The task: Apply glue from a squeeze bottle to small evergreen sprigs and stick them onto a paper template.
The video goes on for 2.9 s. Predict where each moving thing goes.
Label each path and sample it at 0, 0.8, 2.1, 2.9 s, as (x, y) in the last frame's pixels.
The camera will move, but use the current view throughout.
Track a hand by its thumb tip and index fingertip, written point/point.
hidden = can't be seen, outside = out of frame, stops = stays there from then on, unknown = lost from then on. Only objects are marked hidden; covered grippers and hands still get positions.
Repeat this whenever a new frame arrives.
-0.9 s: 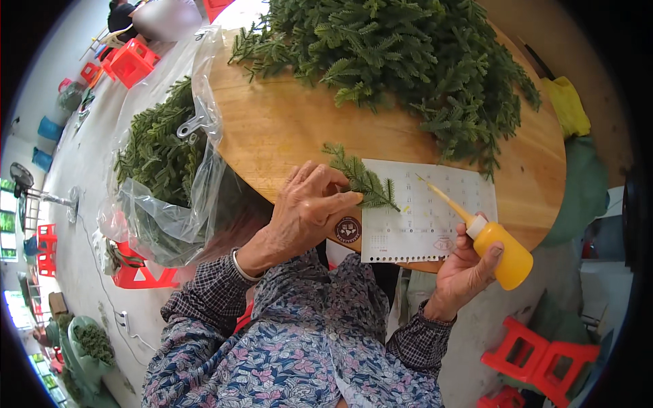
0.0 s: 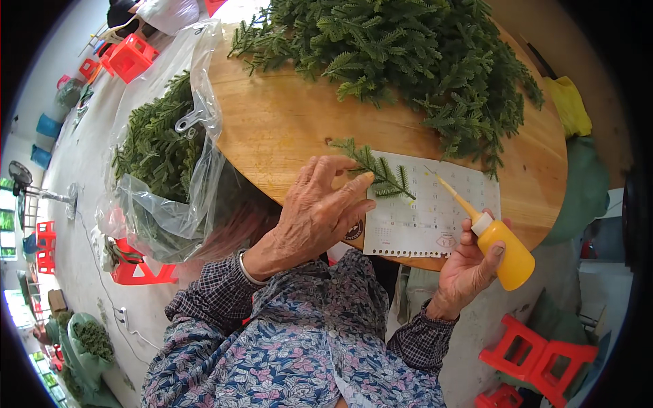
yellow glue squeeze bottle: (501, 251) (503, 252) (481, 243) (484, 247)
small evergreen sprig: (377, 170) (400, 195) (397, 188) (398, 188)
left hand: (364, 202)/(373, 179) (384, 205)/(391, 196) (382, 217)/(391, 195) (384, 216)/(392, 196)
right hand: (502, 245)/(506, 220) (505, 248)/(502, 223) (459, 234)/(482, 205) (462, 237)/(484, 208)

